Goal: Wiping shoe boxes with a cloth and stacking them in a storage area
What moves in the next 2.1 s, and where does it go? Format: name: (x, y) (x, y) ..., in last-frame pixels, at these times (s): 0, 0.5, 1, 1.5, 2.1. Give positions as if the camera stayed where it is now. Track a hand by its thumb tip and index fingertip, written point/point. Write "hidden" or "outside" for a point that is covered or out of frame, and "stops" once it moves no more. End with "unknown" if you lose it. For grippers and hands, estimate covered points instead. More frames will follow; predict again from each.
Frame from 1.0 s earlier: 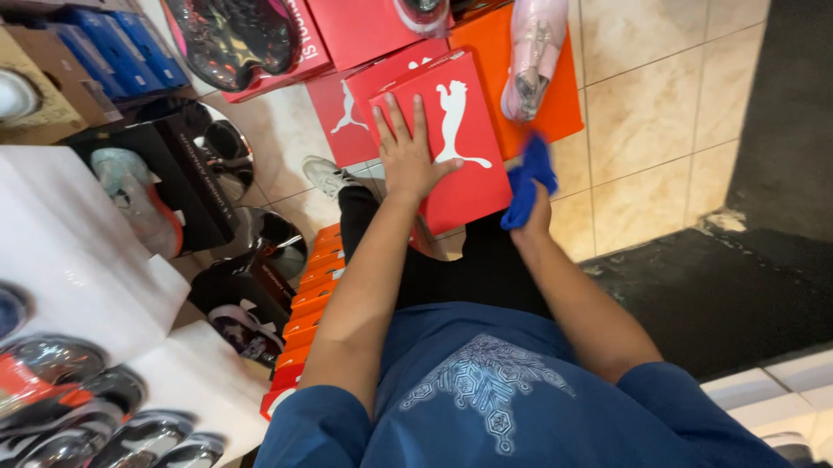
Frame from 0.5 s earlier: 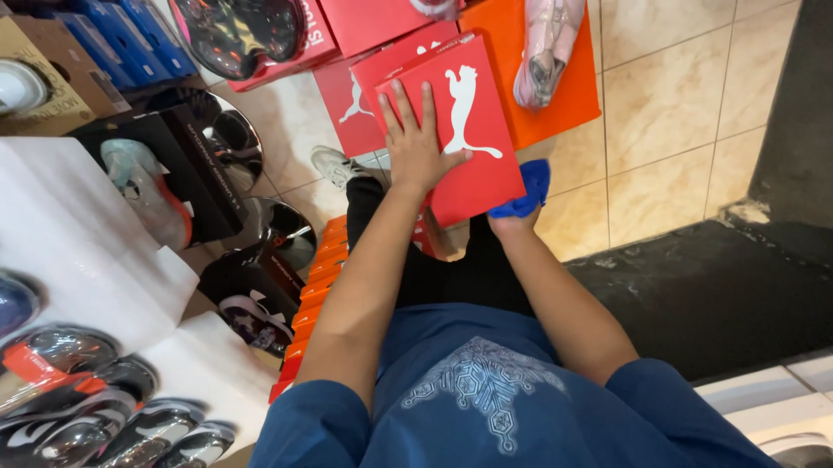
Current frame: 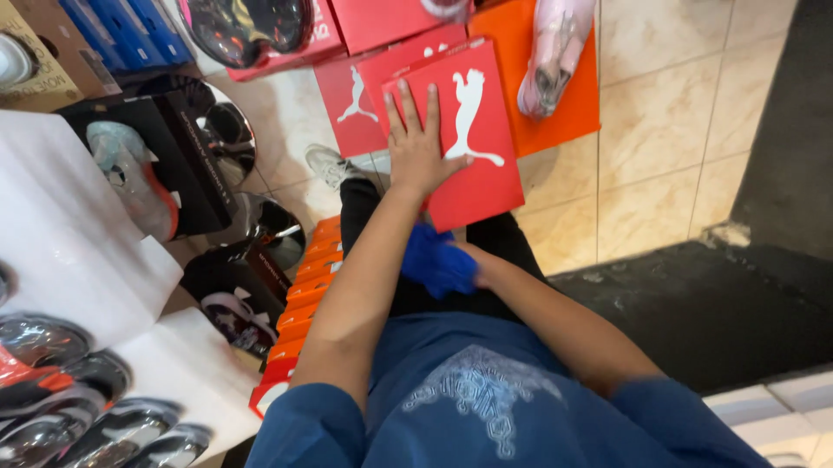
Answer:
red Puma shoe box: (456, 135) (450, 126) (444, 134) (441, 135) (438, 143)
blue cloth: (437, 261) (446, 168) (374, 99) (380, 125) (396, 212)
left hand: (472, 159)/(431, 87) (461, 218)/(451, 189) (376, 97)/(368, 78) (390, 137)/(382, 124) (397, 202)/(401, 204)
right hand: (441, 250)/(455, 259) (491, 181)/(439, 170) (444, 155)/(493, 94) (441, 158)/(491, 99) (437, 162)/(486, 103)

